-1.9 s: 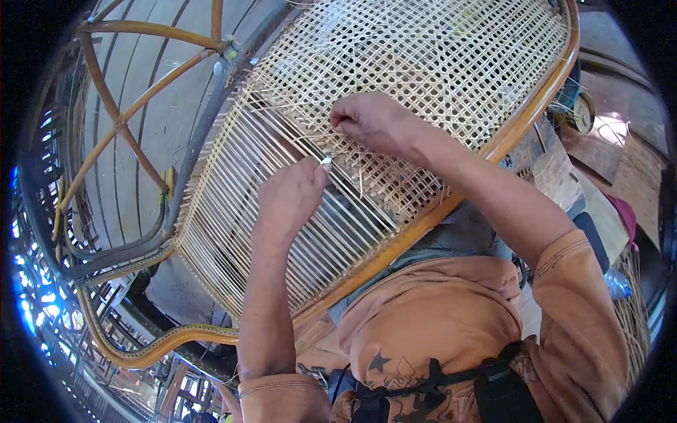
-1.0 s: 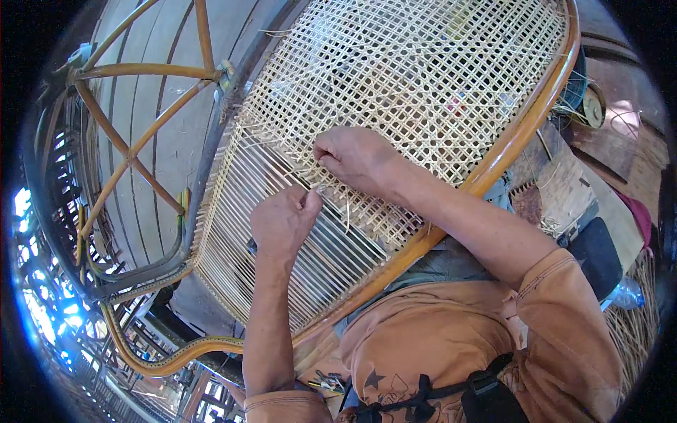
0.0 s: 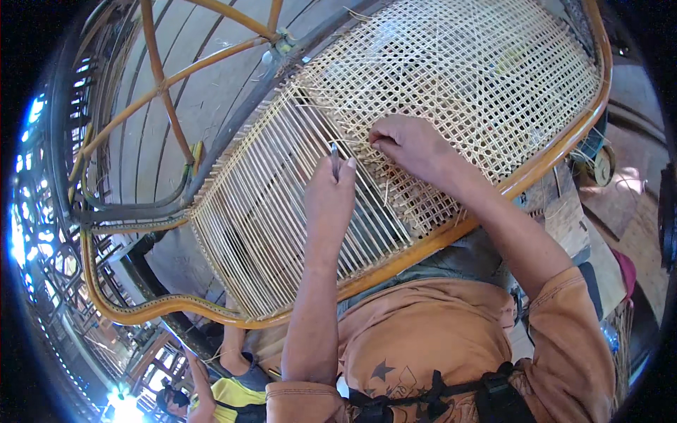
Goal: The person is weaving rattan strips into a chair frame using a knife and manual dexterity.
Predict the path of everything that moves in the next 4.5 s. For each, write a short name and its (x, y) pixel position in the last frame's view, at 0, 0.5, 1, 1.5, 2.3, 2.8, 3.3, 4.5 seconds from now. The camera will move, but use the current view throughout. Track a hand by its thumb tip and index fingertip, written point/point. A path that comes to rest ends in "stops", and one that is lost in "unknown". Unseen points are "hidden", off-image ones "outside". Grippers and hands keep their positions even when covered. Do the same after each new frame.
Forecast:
small knife with dark handle: (335, 164) (397, 149) (412, 141) (398, 140) (398, 142) (414, 148) (404, 160) (390, 171)
left hand: (347, 164)/(338, 173) (350, 169)/(353, 167) (369, 172)/(364, 169) (368, 170)/(363, 167) (363, 171)/(361, 163) (365, 168)/(360, 164) (372, 176)/(357, 169) (356, 171)/(357, 173)
right hand: (376, 143)/(377, 138) (401, 157)/(405, 152) (397, 150)/(406, 148) (390, 157)/(410, 140) (379, 161)/(397, 148) (422, 161)/(422, 153) (416, 174)/(419, 165) (407, 183)/(408, 180)

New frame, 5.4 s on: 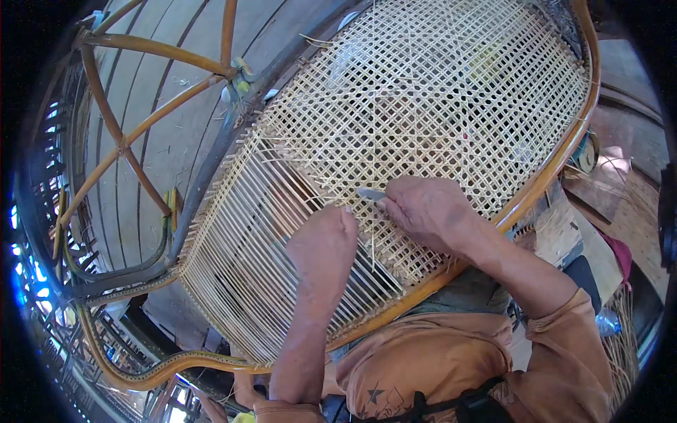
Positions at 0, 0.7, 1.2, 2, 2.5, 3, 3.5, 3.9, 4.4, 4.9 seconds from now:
small knife with dark handle: (383, 198) (385, 192) (376, 327) (386, 349) (390, 345) (379, 324) (369, 316) (378, 307) (363, 304) (448, 334)
metal pliers: hidden hidden hidden hidden hidden hidden hidden hidden (543, 319) (478, 305)
shallow round metal tin: hidden hidden (528, 297) (513, 279) (525, 273) (525, 281) stops
left hand: (348, 210)/(336, 228) (353, 235)/(345, 242) (408, 325)/(396, 318) (403, 339)/(396, 337) (403, 332)/(397, 336) (392, 322)/(390, 324) (382, 319)/(380, 315) (387, 312)/(385, 307) (373, 308)/(373, 305) (453, 345)/(454, 326)
right hand: (387, 203)/(401, 206) (385, 215)/(396, 221) (547, 279)/(547, 270) (522, 287)/(521, 285) (532, 272)/(532, 269) (491, 296)/(493, 287) (491, 309)/(494, 297) (501, 330)/(501, 322) (539, 331)/(539, 314) (479, 316)/(481, 309)

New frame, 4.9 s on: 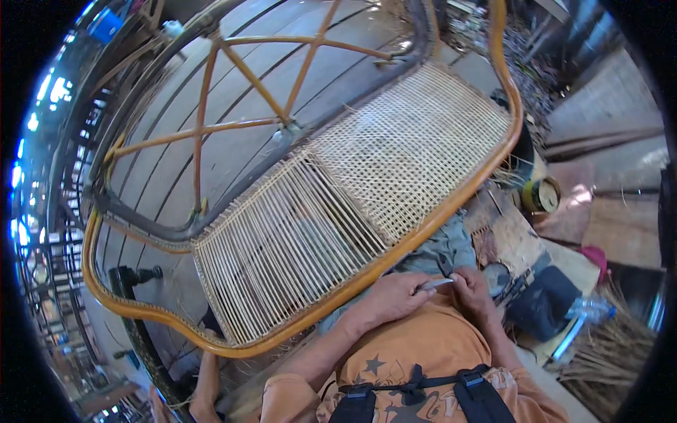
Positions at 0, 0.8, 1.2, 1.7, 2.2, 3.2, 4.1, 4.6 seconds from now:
small knife with dark handle: (425, 287) (322, 199) (335, 205) (340, 205) (337, 206) (338, 196) (300, 196) (348, 206)
metal pliers: (450, 275) (389, 182) (377, 182) (370, 189) (372, 191) (362, 188) (375, 182) (376, 183)
left hand: (430, 293)/(430, 284) (330, 201)/(329, 204) (339, 206)/(339, 203) (347, 205)/(344, 201) (343, 208)/(341, 203) (345, 195)/(342, 196) (296, 174)/(301, 180) (345, 209)/(345, 200)
right hand: (452, 282)/(454, 282) (408, 191)/(407, 186) (386, 183)/(385, 171) (384, 189)/(380, 178) (389, 189)/(377, 175) (386, 185)/(387, 184) (388, 182)/(386, 175) (391, 184)/(387, 175)

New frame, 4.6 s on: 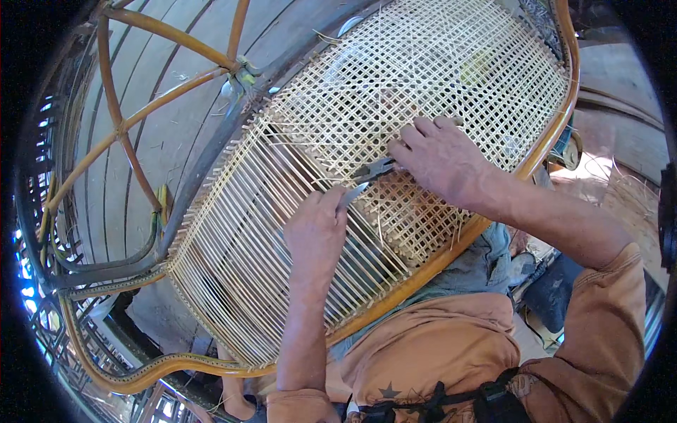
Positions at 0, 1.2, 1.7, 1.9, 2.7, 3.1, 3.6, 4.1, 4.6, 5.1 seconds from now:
small knife with dark handle: (345, 202) (313, 208) (277, 228) (295, 247) (506, 287) (402, 302) (415, 299) (412, 301) (356, 270) (333, 182)
metal pliers: (386, 164) (374, 186) (302, 150) (353, 171) (527, 277) hidden hidden hidden hidden hidden
left hand: (340, 207)/(339, 194) (325, 204)/(323, 203) (300, 210)/(304, 211) (299, 211)/(307, 212) (505, 295)/(497, 282) (417, 308)/(413, 290) (422, 305)/(421, 289) (422, 308)/(420, 292) (372, 275)/(370, 273) (343, 192)/(330, 197)
right hand: (410, 166)/(402, 150) (400, 181)/(386, 162) (375, 149)/(362, 134) (426, 181)/(411, 160) (524, 279)/(529, 264) (390, 191)/(390, 183) (370, 188)/(365, 181) (372, 187)/(368, 179) (368, 192)/(361, 185) (370, 180)/(369, 177)

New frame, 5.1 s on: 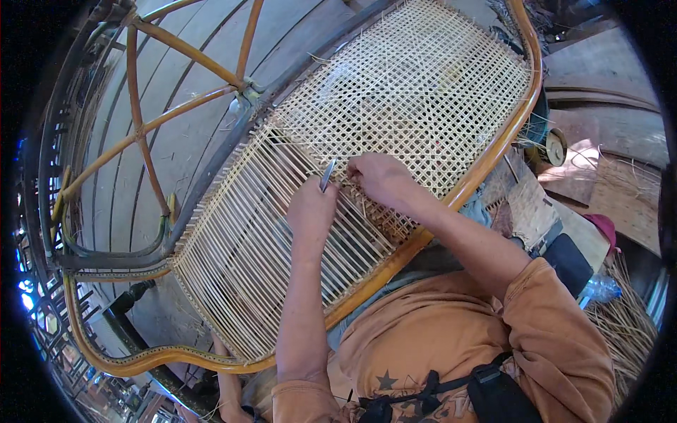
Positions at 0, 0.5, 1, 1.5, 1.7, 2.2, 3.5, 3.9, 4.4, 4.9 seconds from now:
small knife with dark handle: (325, 179) (315, 178) (322, 175) (317, 172) (317, 171) (319, 168) (335, 163) (343, 161) stops
thin applicator stick: (511, 169) (511, 169) (511, 169) (511, 169) (507, 175) (505, 158) (472, 159) (372, 161) (367, 165) (365, 167)
left hand: (334, 186)/(323, 193) (324, 183)/(320, 190) (335, 183)/(328, 184) (333, 176)/(329, 178) (332, 176)/(330, 176) (339, 174)/(335, 173) (348, 171)/(345, 173) stops
right hand: (357, 176)/(356, 174) (355, 172)/(354, 169) (520, 171)/(519, 167) (504, 171)/(507, 167) (506, 179)/(507, 172) (498, 162)/(497, 158) (489, 161)/(482, 163) (389, 152)/(391, 150) (387, 155)/(388, 152) (389, 157)/(385, 151)

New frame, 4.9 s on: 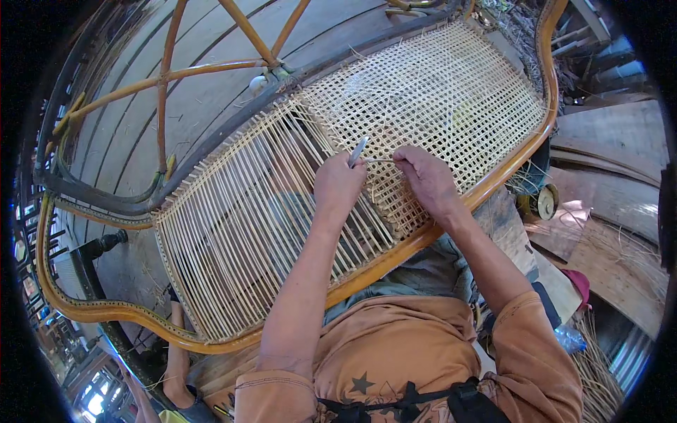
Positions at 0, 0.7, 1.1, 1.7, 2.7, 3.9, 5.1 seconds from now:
small knife with dark handle: (354, 157) (338, 159) (299, 225) (317, 226) (319, 231) (335, 167) (343, 161)
thin applicator stick: (383, 161) (513, 201) hidden hidden hidden hidden hidden
left hand: (359, 164)/(355, 167) (351, 172)/(345, 180) (317, 226)/(315, 228) (329, 227)/(328, 228) (331, 231)/(330, 230) (338, 174)/(328, 182) (346, 176)/(342, 184)
right hand: (402, 163)/(399, 156) (512, 213)/(510, 210) (461, 179)/(461, 168) (366, 168)/(358, 161) (372, 162)/(360, 155) (364, 170)/(357, 162) (364, 166)/(366, 158)

